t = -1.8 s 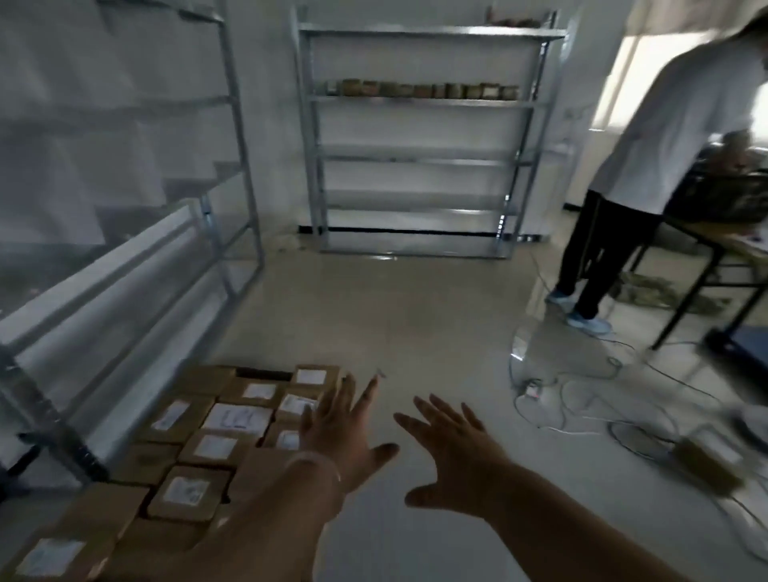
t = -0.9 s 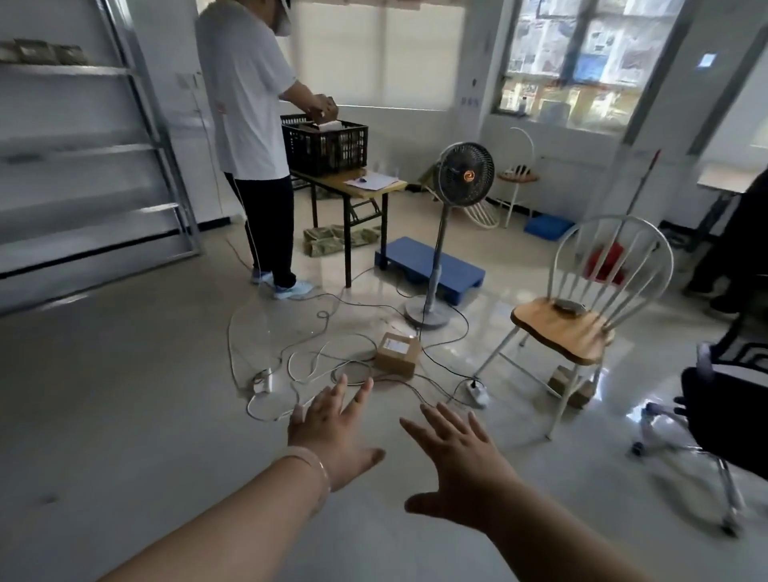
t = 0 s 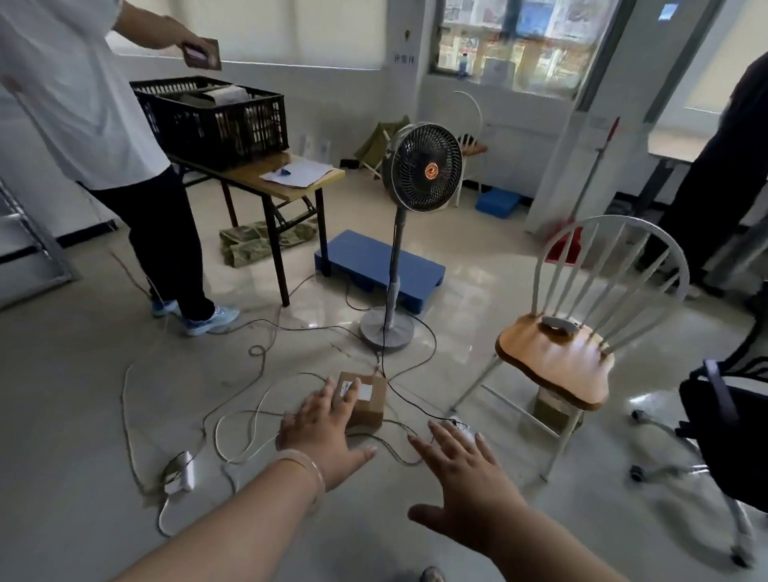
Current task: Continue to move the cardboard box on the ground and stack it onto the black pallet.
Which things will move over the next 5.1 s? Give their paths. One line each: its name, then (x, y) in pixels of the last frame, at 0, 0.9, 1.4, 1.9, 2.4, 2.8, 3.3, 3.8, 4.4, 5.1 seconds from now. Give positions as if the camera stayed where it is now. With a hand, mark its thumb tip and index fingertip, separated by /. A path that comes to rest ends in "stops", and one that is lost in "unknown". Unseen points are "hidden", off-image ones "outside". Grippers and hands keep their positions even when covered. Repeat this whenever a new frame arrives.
brown cardboard box with white shipping label: (362, 400) (362, 400) (362, 400) (362, 400) (358, 396) (339, 367) (290, 358) (243, 545) outside hidden
left hand: (376, 439)/(354, 373) (361, 322)/(333, 300) (377, 365)/(353, 352) (377, 402)/(350, 395) (374, 399)/(347, 391) (354, 380)/(324, 361) (333, 363)/(273, 352) (338, 526)/outside unknown
right hand: (404, 503)/(407, 421) (392, 317)/(377, 289) (386, 348)/(370, 327) (375, 394)/(355, 375) (373, 396)/(353, 375) (357, 373)/(335, 350) (328, 361)/(286, 322) (329, 521)/(213, 479) unknown

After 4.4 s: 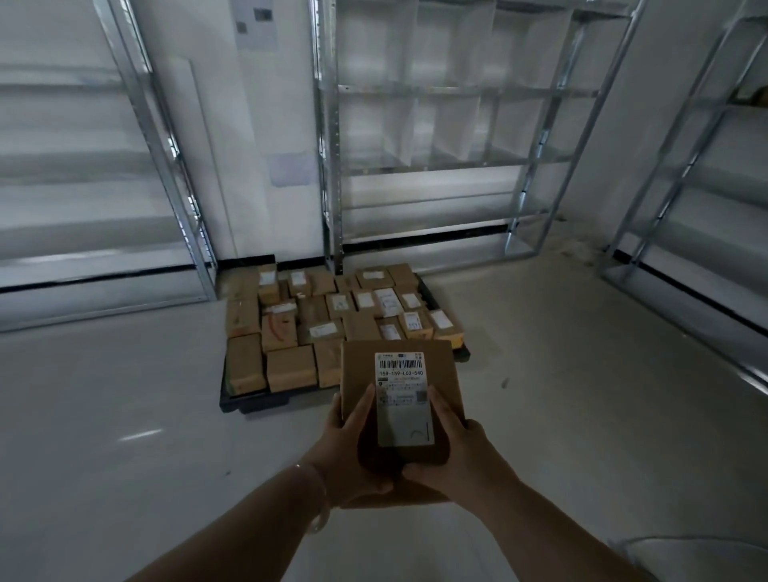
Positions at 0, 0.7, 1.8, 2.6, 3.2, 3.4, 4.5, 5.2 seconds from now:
brown cardboard box with white shipping label: (401, 416) (361, 289) (299, 244) (271, 286) (275, 305) stops
left hand: (389, 482)/(371, 379) (361, 324)/(338, 274) (295, 262)/(284, 235) (266, 299)/(258, 277) (266, 319)/(262, 295) (266, 319)/(262, 295) (267, 348)/(252, 326) (272, 374)/(268, 367)
right hand: (400, 467)/(434, 383) (366, 313)/(376, 269) (298, 254)/(311, 232) (269, 293)/(279, 272) (271, 312)/(281, 290) (271, 312)/(281, 290) (286, 344)/(290, 319) (281, 383)/(278, 371)

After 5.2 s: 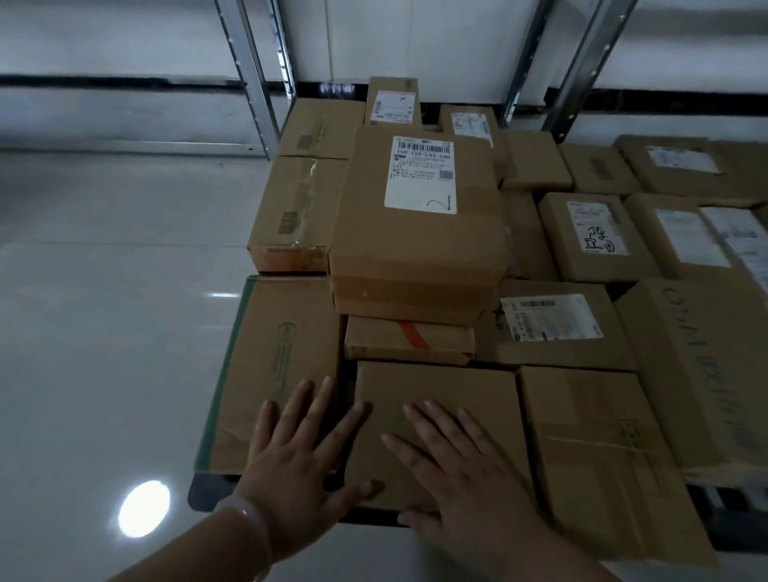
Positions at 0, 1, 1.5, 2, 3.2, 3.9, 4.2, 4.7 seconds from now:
left hand: (371, 482)/(356, 416) (550, 516)/(561, 451) (580, 520)/(571, 441) (664, 551)/(691, 471) outside outside outside outside
right hand: (400, 540)/(391, 451) (564, 524)/(579, 435) (598, 560)/(598, 450) outside outside outside outside outside

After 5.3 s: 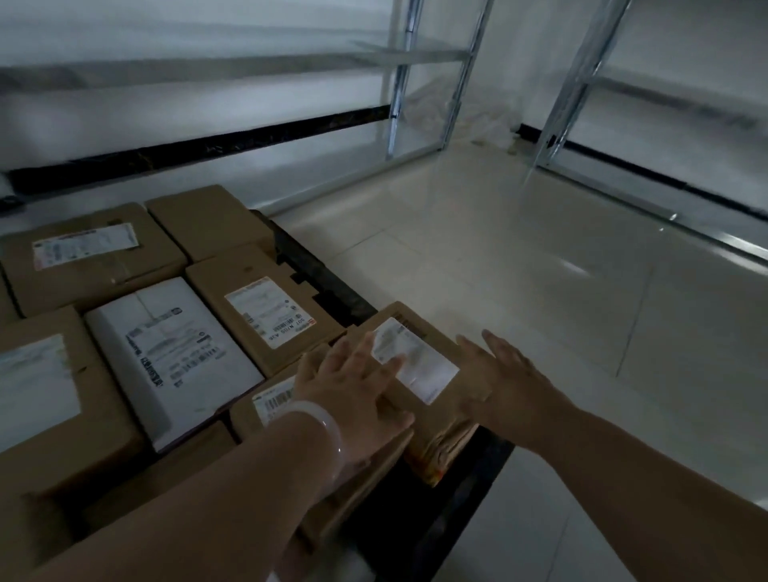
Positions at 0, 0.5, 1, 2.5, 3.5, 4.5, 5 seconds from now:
left hand: (411, 409)/(403, 349) (405, 420)/(380, 355) (400, 423)/(373, 360) (162, 410)/(104, 381) unknown
right hand: (448, 400)/(457, 333) (440, 401)/(426, 333) (432, 402)/(418, 334) (266, 338)/(271, 304) unknown

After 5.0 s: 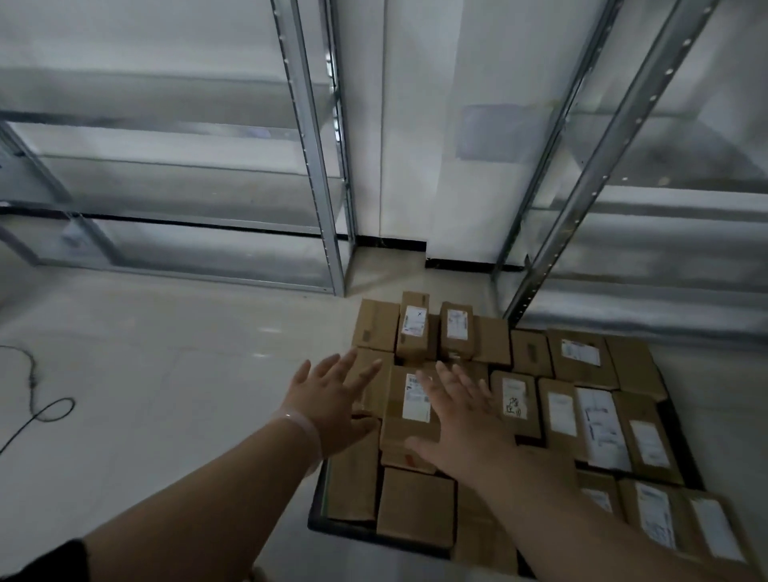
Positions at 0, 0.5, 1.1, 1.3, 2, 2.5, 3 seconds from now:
left hand: (379, 416)/(380, 353) (337, 332)/(360, 297) (372, 282)/(394, 268) (386, 280)/(408, 270) (391, 315)/(410, 312) (377, 320)/(400, 306) (356, 339)/(381, 326)
right hand: (407, 434)/(422, 363) (336, 389)/(374, 361) (369, 337)/(400, 328) (379, 320)/(409, 319) (381, 338)/(406, 338) (372, 343)/(394, 345) (351, 353)/(374, 357)

